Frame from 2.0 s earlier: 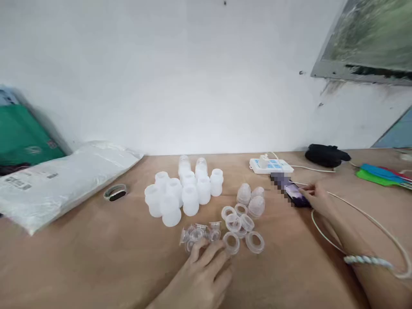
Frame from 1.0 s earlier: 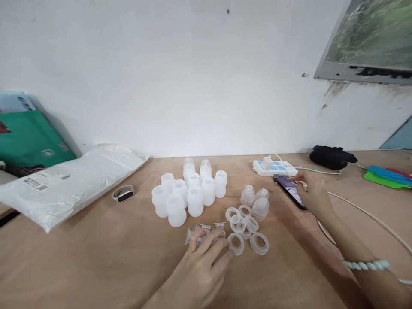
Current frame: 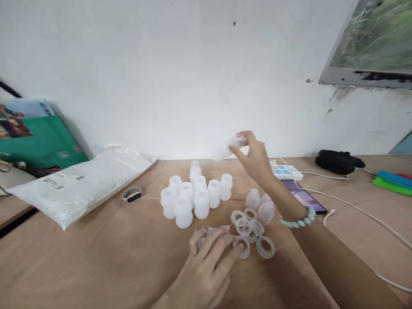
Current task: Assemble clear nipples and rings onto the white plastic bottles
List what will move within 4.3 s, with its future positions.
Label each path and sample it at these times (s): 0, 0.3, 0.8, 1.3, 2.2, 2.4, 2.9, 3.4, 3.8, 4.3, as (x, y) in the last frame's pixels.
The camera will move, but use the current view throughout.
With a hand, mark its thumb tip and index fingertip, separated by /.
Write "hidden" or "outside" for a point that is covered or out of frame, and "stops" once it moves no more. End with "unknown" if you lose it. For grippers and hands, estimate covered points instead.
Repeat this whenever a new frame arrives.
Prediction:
white plastic bottle: (223, 149) (225, 219) (232, 259) (232, 274) (222, 259) (223, 258) (221, 256) (218, 268) (219, 261) (220, 260)
clear dome bottle cap: (239, 141) (257, 197) (260, 230) (273, 218) (280, 190) (272, 195) stops
clear screw ring: hidden (244, 205) (245, 240) (252, 258) (233, 226) (233, 225) (234, 226) (239, 236) (236, 228) (237, 230)
clear silicone nipple: hidden hidden hidden (260, 247) (238, 214) (237, 214) (240, 219) (244, 228) (241, 221) (242, 223)
left hand: (226, 260)/(243, 250) (217, 247)/(223, 236) (238, 286)/(242, 244) outside/(242, 271) (234, 263)/(236, 242) (234, 262)/(235, 236) (237, 260)/(231, 235) (223, 266)/(238, 260) (236, 259)/(233, 248) (233, 255)/(232, 250)
right hand: (230, 145)/(234, 138) (245, 198)/(249, 196) (241, 235)/(245, 237) (261, 212)/(255, 217) (267, 189)/(273, 186) (266, 187)/(271, 188) (232, 233)/(230, 230) (244, 260)/(225, 225) (237, 240)/(225, 214) (234, 225)/(230, 221)

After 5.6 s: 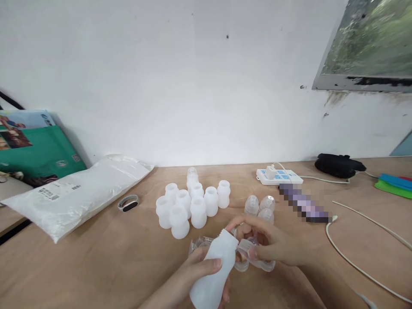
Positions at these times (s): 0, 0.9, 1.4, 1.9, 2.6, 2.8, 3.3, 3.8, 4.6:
white plastic bottle: (214, 271) (224, 201) (226, 198) stops
white plastic bottle: (192, 179) (192, 179) (192, 179) (192, 179) (192, 179) (192, 179) (192, 179) (191, 180) (208, 243)
clear dome bottle cap: (192, 171) (192, 171) (192, 171) (192, 171) (192, 171) (192, 171) (192, 171) (192, 171) (242, 233)
clear screw ring: (245, 250) (231, 200) (226, 213) (217, 245) (249, 204) (247, 220) (250, 225) (251, 231) (251, 231)
clear silicone nipple: (253, 243) (235, 199) (236, 210) (225, 245) (220, 246) (219, 243) (223, 249) hidden hidden
left hand: (223, 256)/(233, 257) (215, 244)/(239, 254) (223, 252)/(234, 249) (222, 244)/(226, 257) (218, 242)/(211, 256) (213, 236)/(212, 254) (212, 259)/(216, 268) (217, 263)/(223, 273) (206, 243)/(208, 222)
right hand: (245, 256)/(229, 237) (228, 205)/(228, 202) (227, 220)/(228, 202) (223, 259)/(222, 255) (248, 208)/(248, 192) (249, 222)/(242, 215) (245, 224)/(240, 222) (199, 175)/(198, 166) (230, 229)/(232, 222)

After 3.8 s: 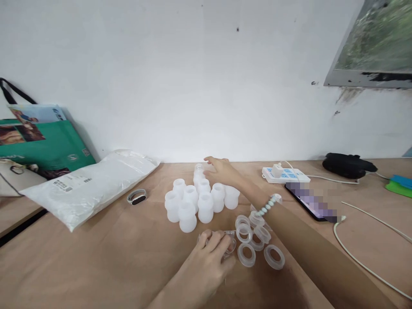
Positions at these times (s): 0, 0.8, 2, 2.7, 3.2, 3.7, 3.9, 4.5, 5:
white plastic bottle: (199, 176) (221, 236) (219, 238) (225, 250) (224, 277) (227, 272) (226, 269) (227, 261) (228, 262)
clear dome bottle cap: (200, 167) (255, 227) (292, 188) (277, 195) stops
clear screw ring: hidden (240, 230) (227, 222) (239, 234) (246, 244) (246, 241) (242, 240) (243, 237) (245, 241)
clear silicone nipple: hidden hidden (231, 214) (244, 228) (251, 236) (250, 234) (247, 233) (248, 230) (250, 234)
left hand: (224, 257)/(230, 265) (215, 237)/(217, 216) (227, 246)/(226, 227) (226, 265)/(230, 249) (236, 305)/(234, 267) (238, 291)/(235, 257) (239, 289)/(233, 252) stops
right hand: (206, 171)/(205, 162) (241, 224)/(241, 217) (278, 185)/(287, 185) (235, 245)/(235, 229) (252, 272)/(228, 227) (245, 270)/(229, 235) (242, 254)/(233, 234) (242, 256)/(232, 224) (241, 247)/(235, 229)

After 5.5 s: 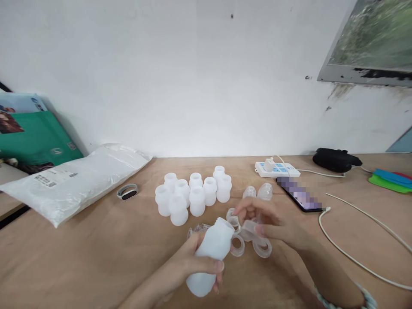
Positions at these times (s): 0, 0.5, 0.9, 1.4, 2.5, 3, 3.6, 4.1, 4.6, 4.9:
white plastic bottle: (210, 257) (227, 223) (222, 199) (220, 192) stops
clear screw ring: (249, 231) (259, 216) (237, 190) (232, 201) (237, 219) (249, 216) (247, 212) (261, 210) stops
clear silicone nipple: (254, 221) (260, 208) (240, 190) (239, 201) (220, 248) (213, 229) (206, 232) stops
clear silicone nipple: hidden hidden (189, 236) (189, 236) (189, 236) (189, 236) (186, 229) (182, 246) (182, 243) (183, 242)
left hand: (226, 268)/(224, 247) (214, 228)/(230, 245) (216, 228)/(236, 246) (221, 231)/(228, 237) (220, 236)/(211, 254) (207, 220)/(209, 233) (180, 224)/(183, 236) (173, 241)/(174, 253) (178, 239)/(177, 253) (179, 238)/(180, 244)
right hand: (251, 231)/(235, 218) (249, 203)/(246, 207) (230, 191)/(231, 196) (223, 206)/(227, 191) (242, 221)/(239, 207) (250, 220)/(239, 213) (248, 218)/(238, 212) (258, 212)/(255, 210) (262, 206)/(260, 209) (260, 205)/(259, 210)

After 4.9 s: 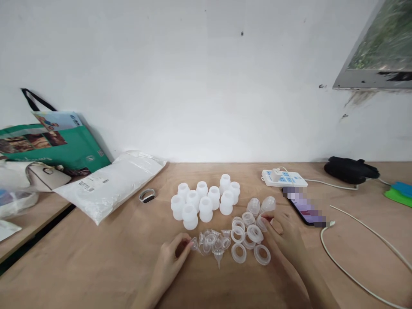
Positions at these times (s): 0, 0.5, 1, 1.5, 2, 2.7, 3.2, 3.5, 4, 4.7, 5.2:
clear silicone nipple: (194, 245) (191, 257) (191, 257) (190, 277) (199, 281) (219, 230) (213, 236) (214, 237) (224, 240) (222, 240) (224, 243)
clear screw ring: (238, 234) (238, 234) (238, 234) (238, 234) (238, 235) (231, 214) (218, 233) (218, 237) (222, 240) (213, 240) (217, 242)
left hand: (191, 241)/(192, 245) (180, 234)/(179, 244) (189, 228)/(185, 241) (193, 273)/(188, 255) (197, 287)/(195, 275) (217, 226)/(214, 230) (212, 229)/(212, 236) (211, 233)/(220, 227) (223, 245)/(226, 231) (224, 245)/(220, 233) (226, 257)/(214, 228)
right hand: (263, 218)/(262, 221) (258, 221)/(261, 230) (248, 225)/(256, 239) (247, 229)/(251, 235) (247, 242)/(231, 227) (236, 218)/(229, 212) (219, 243)/(220, 228) (216, 245)/(225, 236) (225, 231)/(228, 242) (228, 234)/(231, 248) (218, 252)/(213, 234)

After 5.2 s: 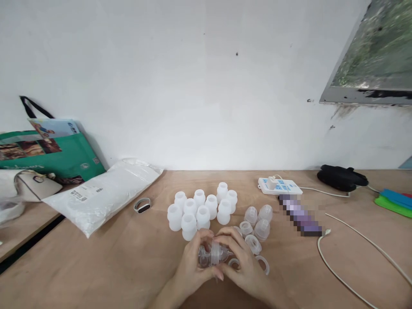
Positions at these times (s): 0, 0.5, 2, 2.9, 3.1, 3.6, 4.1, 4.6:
white plastic bottle: (189, 227) (188, 227) (207, 245) (208, 245) (207, 243) (210, 246) (211, 247) (213, 250)
clear silicone nipple: (223, 254) (229, 246) (225, 247) (229, 248) (227, 248) (231, 248) (232, 249) (233, 253)
clear screw ring: (215, 253) (221, 244) (220, 245) (223, 246) (221, 245) (224, 248) (227, 248) (227, 252)
left hand: (225, 269)/(212, 239) (195, 222)/(186, 222) (215, 250)/(215, 230) (215, 250)/(217, 231) (213, 248)/(215, 229) (214, 247)/(217, 231) (215, 249)/(218, 232) (218, 251)/(220, 236)
right hand: (217, 265)/(211, 245) (221, 253)/(218, 234) (226, 250)/(215, 239) (221, 255)/(219, 241) (226, 250)/(216, 242) (216, 261)/(218, 229) (220, 256)/(220, 227) (224, 249)/(222, 225)

